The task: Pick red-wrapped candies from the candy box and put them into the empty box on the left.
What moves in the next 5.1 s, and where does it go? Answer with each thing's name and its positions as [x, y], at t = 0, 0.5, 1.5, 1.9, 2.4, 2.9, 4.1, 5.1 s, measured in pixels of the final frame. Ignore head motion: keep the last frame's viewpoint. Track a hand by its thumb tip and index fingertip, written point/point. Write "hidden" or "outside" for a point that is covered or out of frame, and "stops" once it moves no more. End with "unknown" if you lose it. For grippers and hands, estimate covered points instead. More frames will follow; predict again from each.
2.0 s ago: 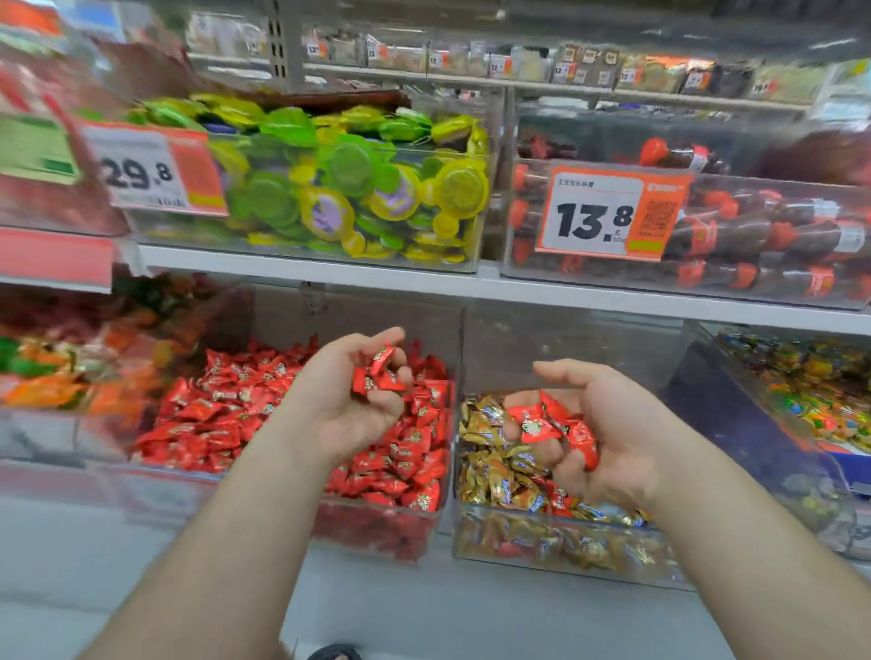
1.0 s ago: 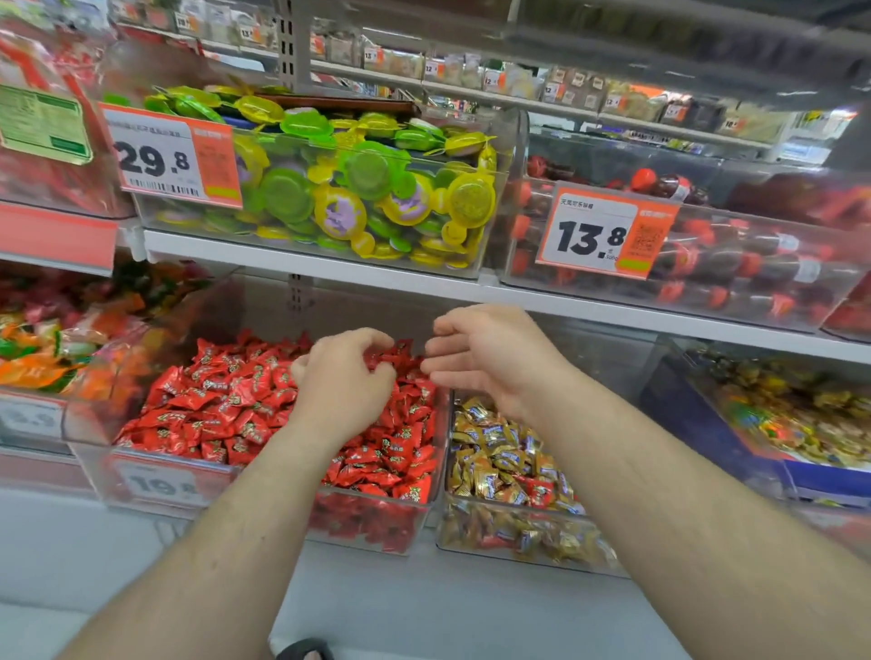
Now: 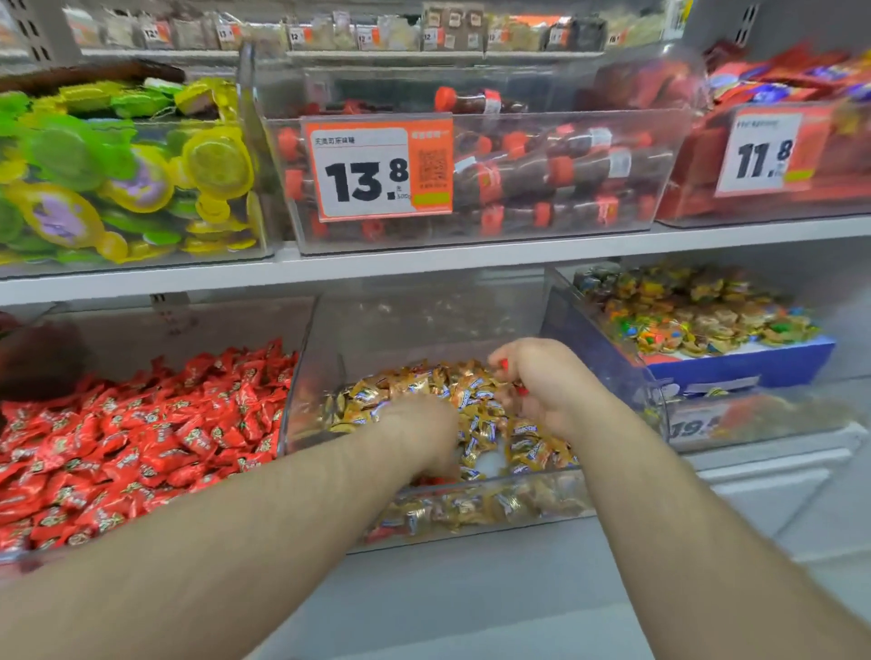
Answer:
small bunch of red-wrapped candies: [510, 376] hidden hidden hidden hidden hidden hidden [416, 383]
left hand: [450, 461]/[429, 452] [399, 370]/[412, 384] [419, 434]/[410, 418] [368, 381]/[378, 382] [419, 463]/[392, 443] [399, 461]/[398, 458] [432, 458]/[410, 447] [193, 359]/[206, 339]
right hand: [504, 377]/[485, 369] [463, 424]/[436, 422] [472, 433]/[499, 427] [471, 429]/[422, 401] [493, 460]/[499, 449] [491, 462]/[495, 450] [473, 463]/[470, 440] [383, 362]/[369, 384]

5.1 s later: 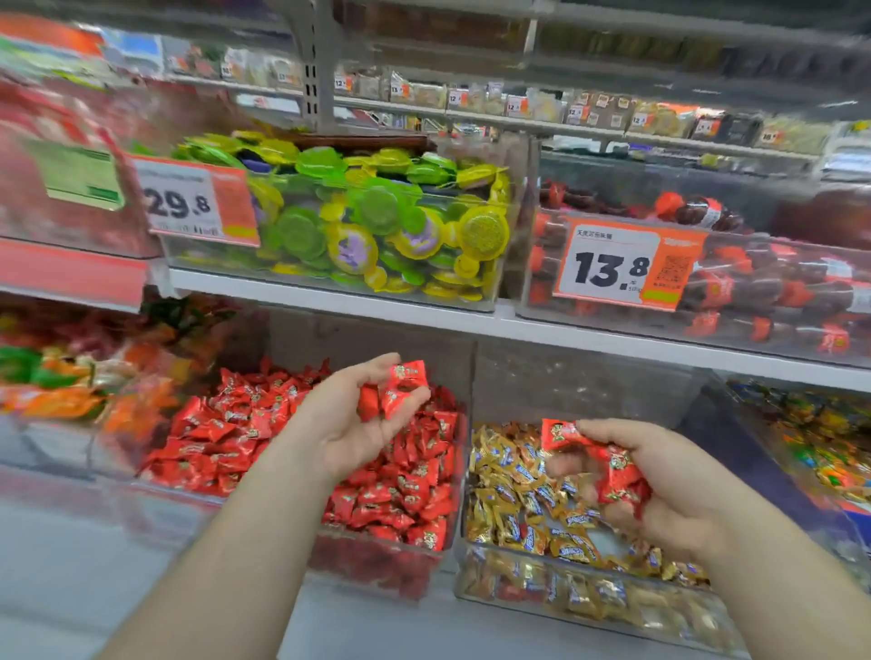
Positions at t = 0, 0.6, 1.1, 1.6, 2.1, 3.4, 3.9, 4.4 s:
left hand: [391, 379]/[405, 364] [355, 382]/[341, 358] [525, 437]/[544, 427] [504, 463]/[556, 456] [521, 502]/[549, 509] [556, 432]/[546, 432] [516, 448]/[533, 440] [539, 475]/[530, 464]
right hand: [570, 431]/[551, 447] [407, 373]/[410, 390] [588, 455]/[581, 461] [579, 507]/[557, 468] [591, 508]/[618, 520] [661, 462]/[635, 467] unknown

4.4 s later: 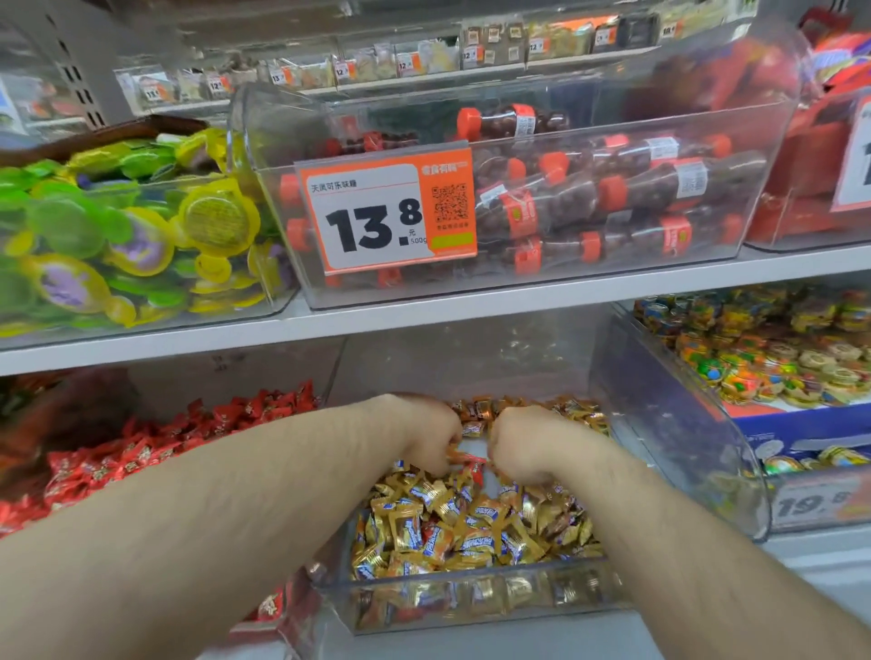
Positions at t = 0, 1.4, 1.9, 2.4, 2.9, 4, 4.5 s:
small bunch of red-wrapped candies: hidden hidden [511, 526] [515, 512] [520, 498] [292, 438] hidden
left hand: [448, 465]/[440, 455] [400, 451]/[420, 469] [363, 493]/[392, 503] [420, 553]/[396, 530] [415, 537]/[410, 504] [195, 429]/[198, 430] [155, 446]/[169, 439]
right hand: [502, 452]/[504, 454] [451, 485]/[499, 490] [525, 517]/[516, 519] [511, 525]/[511, 527] [526, 516]/[530, 521] [278, 417]/[267, 431] [192, 419]/[237, 422]

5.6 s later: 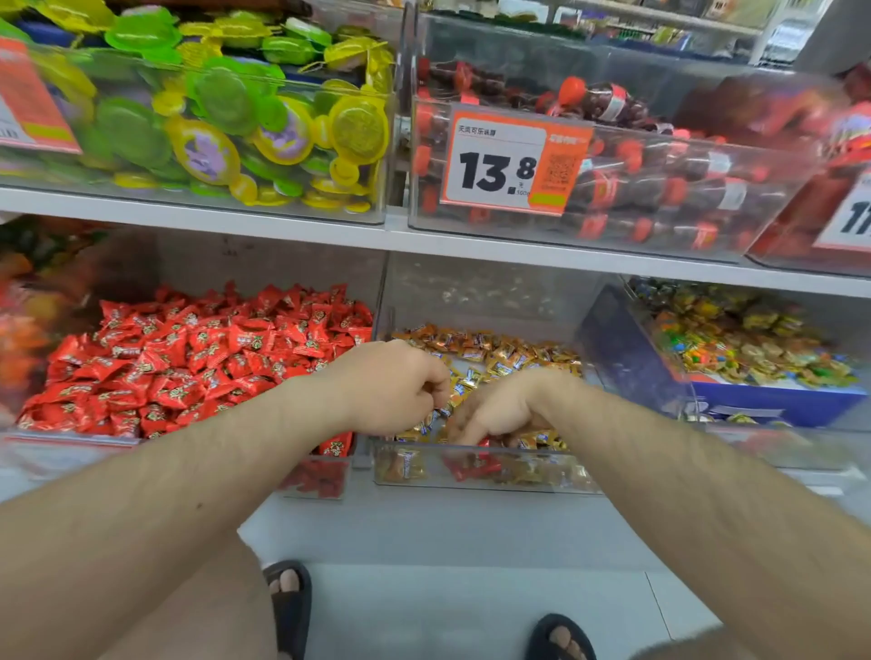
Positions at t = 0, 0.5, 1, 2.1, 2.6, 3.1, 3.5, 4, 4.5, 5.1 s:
small bunch of red-wrapped candies: [487, 444] [577, 405] [576, 447] hidden hidden hidden hidden hidden hidden hidden
red-wrapped candy: [465, 467] [465, 467] [487, 426] hidden hidden hidden hidden hidden hidden hidden
left hand: [421, 386]/[443, 404] [467, 433]/[477, 450] [470, 429]/[469, 418] [483, 399]/[500, 410] unknown
right hand: [455, 464]/[463, 467] [555, 394]/[540, 377] [526, 474]/[540, 482] [560, 374]/[532, 362] [588, 404]/[565, 406] [596, 383]/[565, 366] [596, 417]/[545, 411] [582, 382]/[569, 389] [497, 386]/[432, 370] [497, 368]/[448, 364]

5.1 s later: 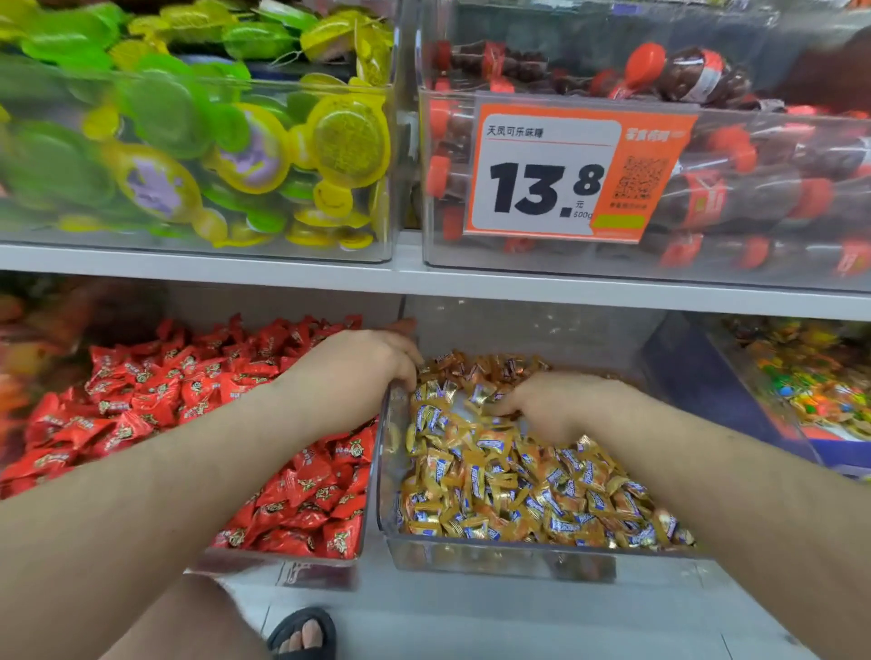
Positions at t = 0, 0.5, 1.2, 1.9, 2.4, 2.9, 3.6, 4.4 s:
clear bin of gold-wrapped candies: [524, 456] [524, 456] [524, 456] [524, 456] [524, 456] [524, 456] [524, 456] [551, 427]
left hand: [378, 386]/[414, 392] [382, 386]/[418, 394] [383, 385]/[418, 390] [383, 373]/[429, 374] [388, 386]/[432, 388] [332, 352]/[351, 361] [235, 361]/[248, 316] [471, 462]/[499, 452]
right hand: [541, 412]/[481, 405] [530, 439]/[452, 426] [503, 461]/[446, 482] [474, 399]/[425, 387] [568, 425]/[519, 384] [521, 366]/[493, 405] [383, 336]/[367, 362] [710, 491]/[704, 495]

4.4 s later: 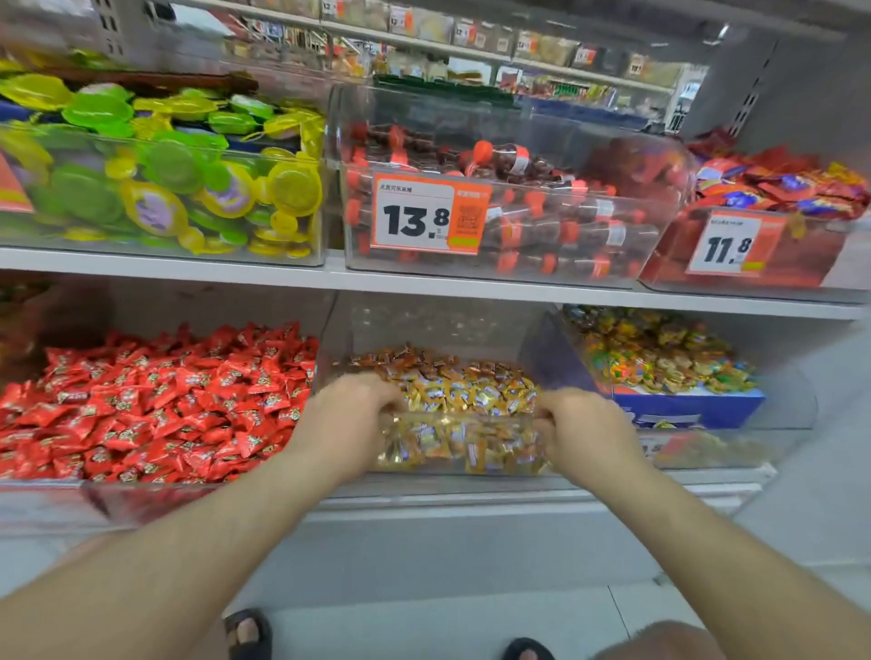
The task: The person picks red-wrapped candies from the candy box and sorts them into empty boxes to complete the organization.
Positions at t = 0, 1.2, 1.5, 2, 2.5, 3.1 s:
clear bin of red-wrapped candies: [157, 408] [149, 431] [159, 421] [186, 386] stops
left hand: [385, 413]/[405, 406] [104, 482]/[137, 466] [118, 501]/[116, 492] [160, 426]/[156, 428] [305, 396]/[317, 358] [212, 373]/[179, 323]
right hand: [545, 421]/[543, 427] [262, 480]/[270, 456] [242, 490]/[249, 467] [265, 416]/[280, 412] [287, 454]/[291, 451] [197, 443]/[241, 386]

